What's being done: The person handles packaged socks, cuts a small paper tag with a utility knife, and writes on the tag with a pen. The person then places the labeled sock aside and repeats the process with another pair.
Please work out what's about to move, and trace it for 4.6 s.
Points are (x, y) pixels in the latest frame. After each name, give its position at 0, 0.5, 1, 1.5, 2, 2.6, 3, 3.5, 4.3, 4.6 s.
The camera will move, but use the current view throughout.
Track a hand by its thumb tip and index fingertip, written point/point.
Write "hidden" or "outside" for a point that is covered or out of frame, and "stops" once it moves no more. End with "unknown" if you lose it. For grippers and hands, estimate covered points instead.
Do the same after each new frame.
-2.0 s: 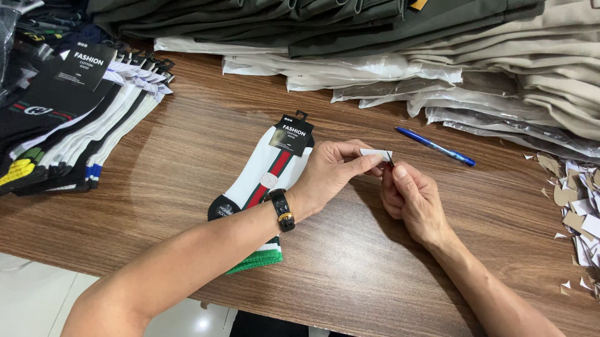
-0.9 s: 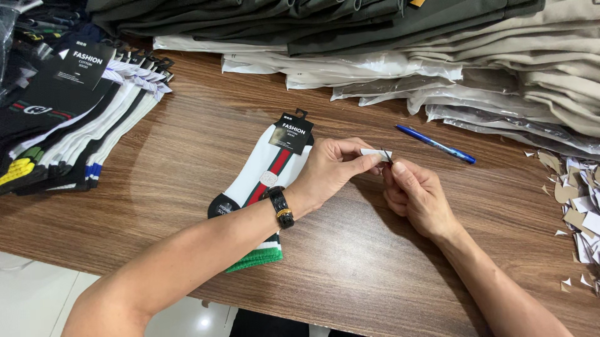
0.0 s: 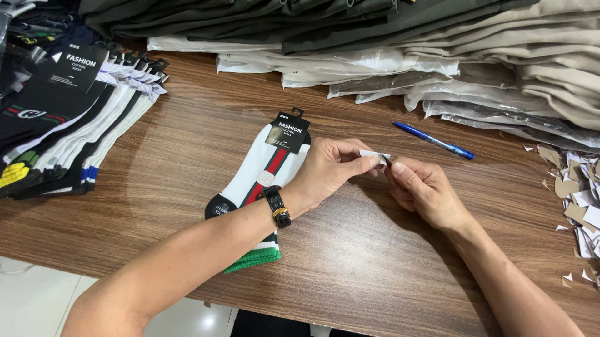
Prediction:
small white paper tag: (375, 156) (375, 163) (377, 166) (376, 166) (349, 118) (379, 145) (385, 152) (378, 161) (373, 196) (379, 196)
red thread snips: (390, 165) (390, 167) (392, 171) (392, 170) (380, 177) (434, 155) (442, 153) (436, 157) (530, 179) (550, 194)
left hand: (374, 162)/(382, 161) (377, 167)/(380, 170) (379, 171)/(381, 175) (377, 172)/(380, 175) (341, 120)/(354, 122) (370, 149)/(380, 136) (378, 164)/(390, 148) (378, 168)/(379, 158) (376, 159)/(383, 154) (367, 226)/(375, 200)
right hand: (398, 166)/(400, 190) (398, 171)/(402, 194) (400, 174)/(403, 195) (402, 171)/(404, 195) (371, 177)/(379, 175) (398, 157)/(424, 174) (402, 152)/(428, 171) (396, 159)/(424, 172) (498, 173)/(525, 160) (441, 154)/(452, 150)

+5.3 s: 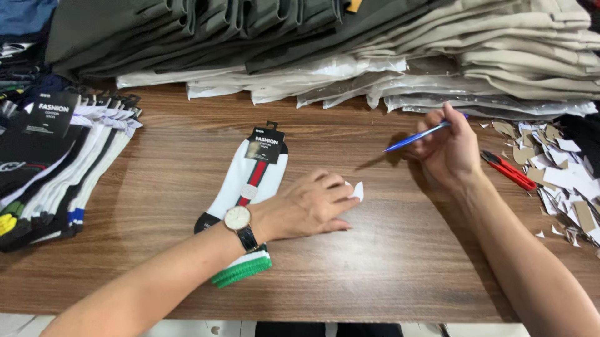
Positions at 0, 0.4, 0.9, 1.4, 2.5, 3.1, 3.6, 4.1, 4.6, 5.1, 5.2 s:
blue pen: (427, 133) (408, 133) (413, 130) (413, 170) (397, 185) (394, 184) (395, 183) (397, 183) (398, 182) stops
left hand: (349, 233)/(357, 204) (344, 233)/(348, 204) (343, 233)/(335, 213) (338, 231)/(344, 205) stops
right hand: (443, 102)/(438, 129) (436, 96)/(426, 121) (458, 112)/(416, 116) (386, 182)/(386, 174) (366, 196)/(376, 191) (365, 195)/(375, 190) (366, 192)/(377, 187) (369, 190)/(378, 186) (371, 187)/(380, 184) stops

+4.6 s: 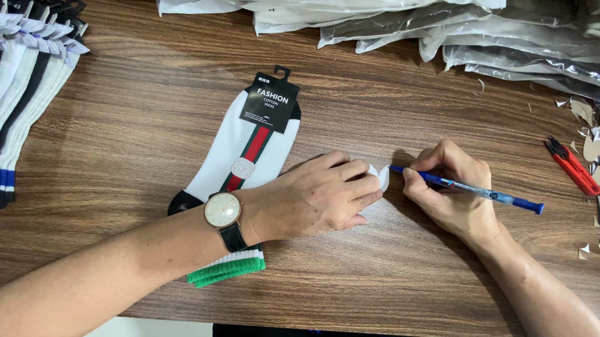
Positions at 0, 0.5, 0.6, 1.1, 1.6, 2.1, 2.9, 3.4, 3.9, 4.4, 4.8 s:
blue pen: (466, 188) (469, 185) (470, 185) (450, 174) (458, 181) (471, 181) (472, 183) (471, 182) (471, 184) (473, 191) (473, 195)
left hand: (363, 229)/(376, 195) (365, 225)/(373, 193) (368, 225)/(371, 196) (359, 229)/(347, 206) (364, 231)/(360, 203) (364, 232)/(355, 200) (363, 232)/(361, 197) (364, 230)/(361, 197) (363, 231)/(361, 198) (363, 230)/(358, 202) (363, 231)/(352, 204)
right hand: (407, 172)/(421, 171) (408, 170)/(422, 170) (411, 171)/(425, 171) (414, 169)/(428, 171) (414, 170)/(426, 165) (412, 173)/(423, 173) (413, 176)/(425, 176) (412, 174)/(423, 172) (412, 176)/(424, 175) (410, 183)/(424, 185) (408, 192)/(422, 191)

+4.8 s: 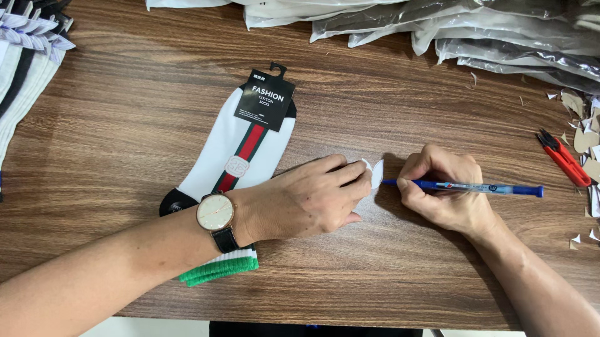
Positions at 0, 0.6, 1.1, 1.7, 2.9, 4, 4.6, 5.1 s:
blue pen: (463, 186) (458, 192) (465, 174) (457, 178) (458, 179) (455, 175) (452, 171) (449, 170)
left hand: (355, 224)/(344, 197) (355, 222)/(343, 199) (353, 222)/(357, 187) (355, 222)/(361, 188) (354, 223)/(368, 191) (355, 224)/(364, 192) stops
right hand: (400, 184)/(413, 182) (395, 190)/(409, 188) (406, 173)/(417, 169) (397, 175)/(409, 171) (399, 177)/(410, 175) (396, 173)/(410, 172) (395, 166)/(407, 164) (394, 164)/(405, 162)

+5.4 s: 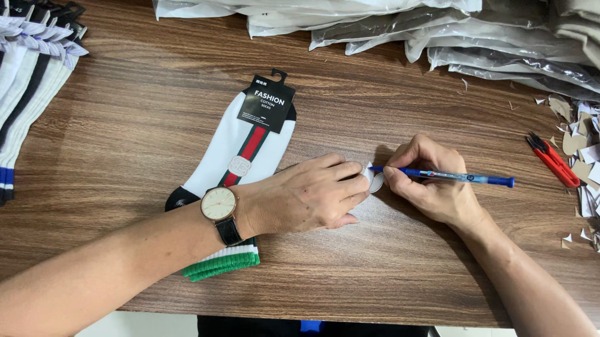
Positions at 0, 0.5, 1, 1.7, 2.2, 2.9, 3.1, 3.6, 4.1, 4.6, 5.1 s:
blue pen: (442, 175) (438, 181) (437, 184) (440, 185) (451, 180) (445, 191) (444, 191) (442, 184) (442, 183) (450, 185) (442, 180)
left hand: (352, 225)/(359, 194) (351, 225)/(364, 192) (340, 220)/(353, 187) (333, 213)/(348, 189) (338, 221)/(356, 194) (336, 227)/(355, 199) (336, 228)/(347, 204) (337, 227)/(343, 205) (335, 222)/(341, 206) (339, 212)/(347, 194) (341, 210)/(349, 193)
right hand: (387, 173)/(400, 169) (383, 181)/(394, 176) (383, 189)/(395, 183) (387, 195)/(397, 191) (395, 184)/(407, 180) (389, 197)/(401, 192) (388, 199)/(399, 194) (390, 187)/(398, 181) (389, 183)/(399, 179) (394, 192)/(405, 190) (389, 180)/(398, 177)

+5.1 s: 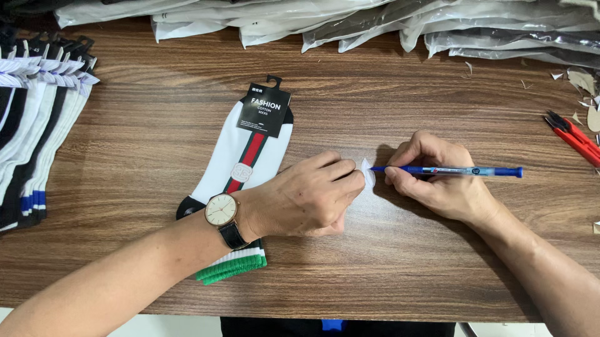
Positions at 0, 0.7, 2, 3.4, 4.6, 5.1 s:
small white paper tag: (367, 175) (367, 174) (366, 175) (366, 176) (373, 188) (373, 186)
left hand: (342, 208)/(348, 191) (341, 208)/(342, 194) (340, 209)/(343, 193) (341, 212)/(350, 191) (344, 232)/(364, 196) (346, 230)/(364, 195)
right hand: (391, 175)/(401, 171) (394, 183)/(404, 179) (390, 176)/(401, 172) (391, 175)/(404, 173) (397, 182)/(409, 180) (393, 191)/(406, 187)

